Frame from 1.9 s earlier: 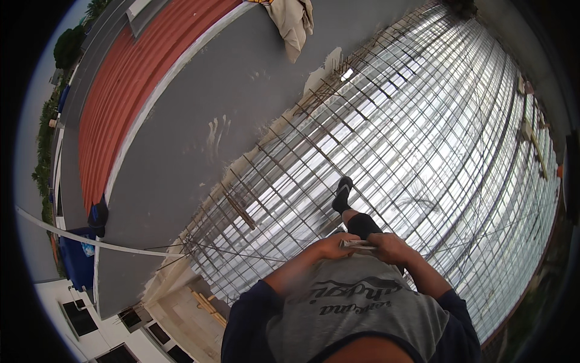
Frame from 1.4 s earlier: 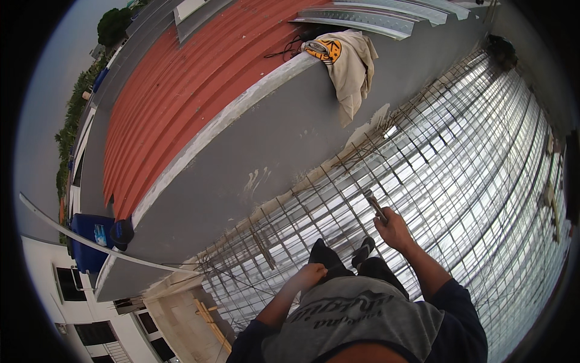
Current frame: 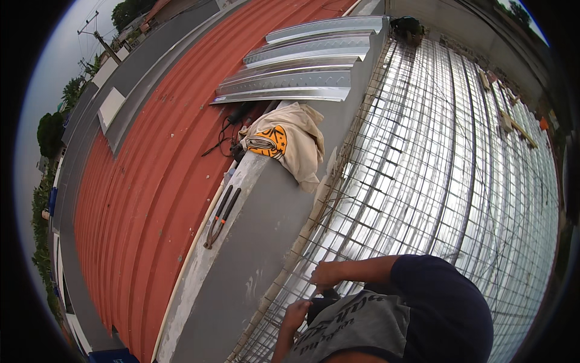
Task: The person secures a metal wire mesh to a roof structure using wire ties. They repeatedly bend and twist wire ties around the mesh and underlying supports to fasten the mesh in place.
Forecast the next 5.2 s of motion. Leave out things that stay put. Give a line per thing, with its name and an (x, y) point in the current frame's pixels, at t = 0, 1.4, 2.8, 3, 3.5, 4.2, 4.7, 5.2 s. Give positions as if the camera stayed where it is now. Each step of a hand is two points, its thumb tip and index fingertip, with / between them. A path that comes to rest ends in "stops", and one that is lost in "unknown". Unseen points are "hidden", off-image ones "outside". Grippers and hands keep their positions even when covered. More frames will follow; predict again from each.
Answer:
thin tie wire: hidden hidden (448, 148) (447, 151) (439, 176) (431, 189) (436, 160) (436, 156)
left hand: (308, 304)/(310, 305) (401, 201)/(398, 208) (452, 153)/(455, 159) (451, 158)/(454, 162) (442, 179)/(445, 182) (433, 191)/(435, 194) (438, 161)/(439, 164) (438, 161)/(439, 164)
right hand: (315, 293)/(311, 284) (435, 196)/(433, 199) (443, 133)/(436, 138) (442, 140)/(434, 144) (435, 162)/(426, 163) (429, 176)/(426, 182) (439, 154)/(438, 159) (435, 149)/(436, 155)

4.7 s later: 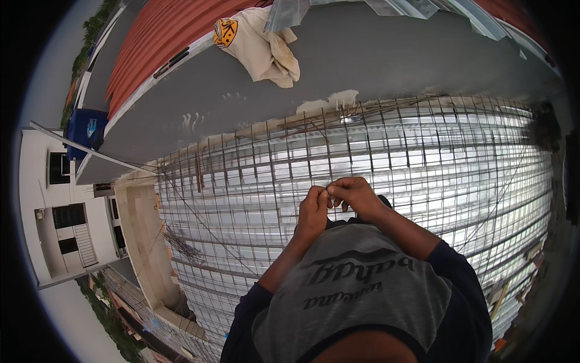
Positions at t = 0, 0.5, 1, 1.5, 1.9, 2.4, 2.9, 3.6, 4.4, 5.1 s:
thin tie wire: (326, 190) (333, 188) (322, 183) (326, 178) (330, 176) (327, 181) (324, 184) (324, 186) (328, 192) (311, 178)
left hand: (324, 192)/(326, 197) (327, 193)/(327, 197) (320, 183)/(321, 190) (318, 180)/(321, 185) (325, 180)/(326, 185) (325, 183)/(328, 183) (319, 182)/(323, 184) (320, 187)/(322, 192) (322, 193)/(322, 196) (311, 173)/(316, 179)
right hand: (331, 190)/(330, 192) (337, 181)/(334, 188) (324, 178)/(322, 183) (337, 168)/(334, 167) (336, 175)/(336, 168) (332, 183)/(330, 181) (330, 184)/(329, 185) (329, 186)/(326, 189) (338, 185)/(336, 181) (311, 186)/(308, 169)

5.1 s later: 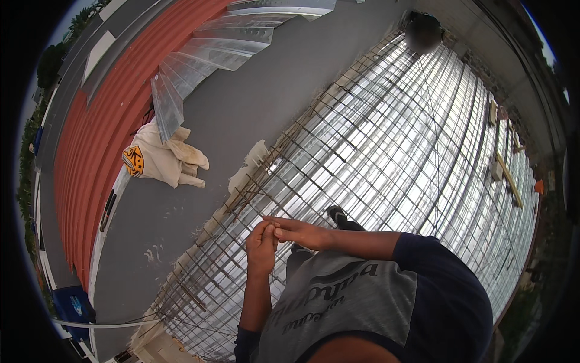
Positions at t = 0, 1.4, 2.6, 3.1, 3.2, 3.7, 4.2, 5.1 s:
thin tie wire: (273, 228) (260, 191) (224, 244) (241, 230) (233, 239) (214, 243) (237, 251) (264, 216)
left hand: (270, 225)/(277, 226) (147, 224)/(152, 217) (116, 222)/(119, 215) (128, 241)/(130, 235) (122, 243)/(125, 237) (102, 260)/(104, 255) (133, 261)/(135, 257) (194, 212)/(202, 210)
right hand: (276, 233)/(267, 224) (329, 163)/(332, 159) (320, 246)/(329, 249) (319, 213)/(323, 213) (318, 232)/(317, 231) (326, 222)/(320, 219) (328, 232)/(330, 231) (305, 203)/(305, 208)

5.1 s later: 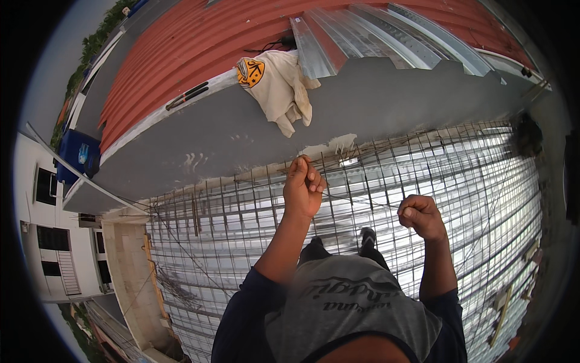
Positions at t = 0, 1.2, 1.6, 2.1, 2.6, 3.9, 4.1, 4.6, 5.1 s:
thin tie wire: (361, 202) (340, 213) (331, 219) (335, 212) (319, 207) (326, 199) (313, 188) (335, 210) (363, 217)
left hand: (298, 157)/(307, 160) (262, 180)/(275, 191) (248, 178)/(263, 179) (271, 188)/(290, 204) (289, 197)/(309, 208) (287, 174)/(289, 170) (268, 166)/(270, 162) (319, 209)/(319, 205) (339, 210)/(337, 210)
right hand: (398, 214)/(391, 217) (377, 218)/(377, 218) (380, 244)/(377, 247) (352, 233)/(351, 204) (314, 219)/(317, 199) (351, 209)/(346, 212) (344, 200)/(341, 202) (356, 210)/(357, 208) (392, 239)/(387, 239)

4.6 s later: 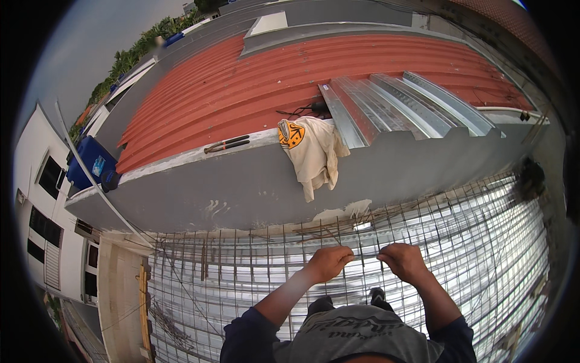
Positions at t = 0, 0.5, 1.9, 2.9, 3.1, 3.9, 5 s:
thin tie wire: (365, 259) (386, 267) (382, 279) (407, 292) (406, 295) (434, 267) (423, 282)
left hand: (352, 258)/(350, 256) (366, 261)/(363, 261) (365, 286)/(360, 285) (382, 302)/(377, 300) (379, 306)/(371, 302) (415, 286)/(413, 284) (410, 290)/(405, 289)
right hand: (384, 258)/(384, 257) (411, 283)/(407, 284) (396, 274)/(395, 274) (427, 289)/(428, 286) (433, 289)/(432, 287) (447, 265)/(445, 264) (440, 279)/(439, 277)

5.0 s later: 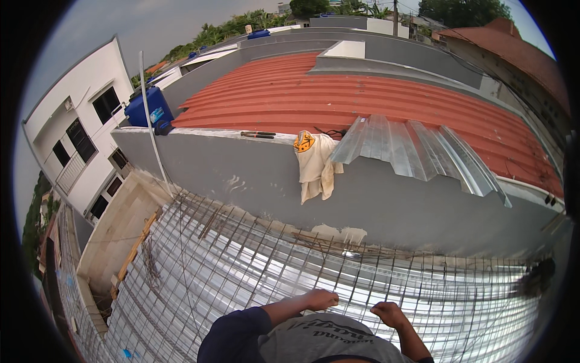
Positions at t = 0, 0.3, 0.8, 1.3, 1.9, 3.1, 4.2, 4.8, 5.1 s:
thin tie wire: (355, 305) (364, 294) (359, 295) (379, 286) (372, 290) (367, 288) (360, 299) (351, 304) (353, 295)
left hand: (338, 303)/(336, 303) (343, 290)/(341, 290) (343, 283)/(340, 282) (348, 287)/(348, 286) (345, 291)/(339, 289) (339, 297)/(338, 296) (343, 287)/(342, 286) (325, 298)/(327, 297) (325, 291)/(327, 290)
right hand: (371, 311)/(374, 310) (379, 303)/(381, 303) (382, 308)/(378, 311) (401, 285)/(399, 289) (398, 291)/(396, 294) (385, 291)/(385, 290) (375, 310)/(378, 309) (370, 310)/(371, 311) (372, 304)/(372, 305)

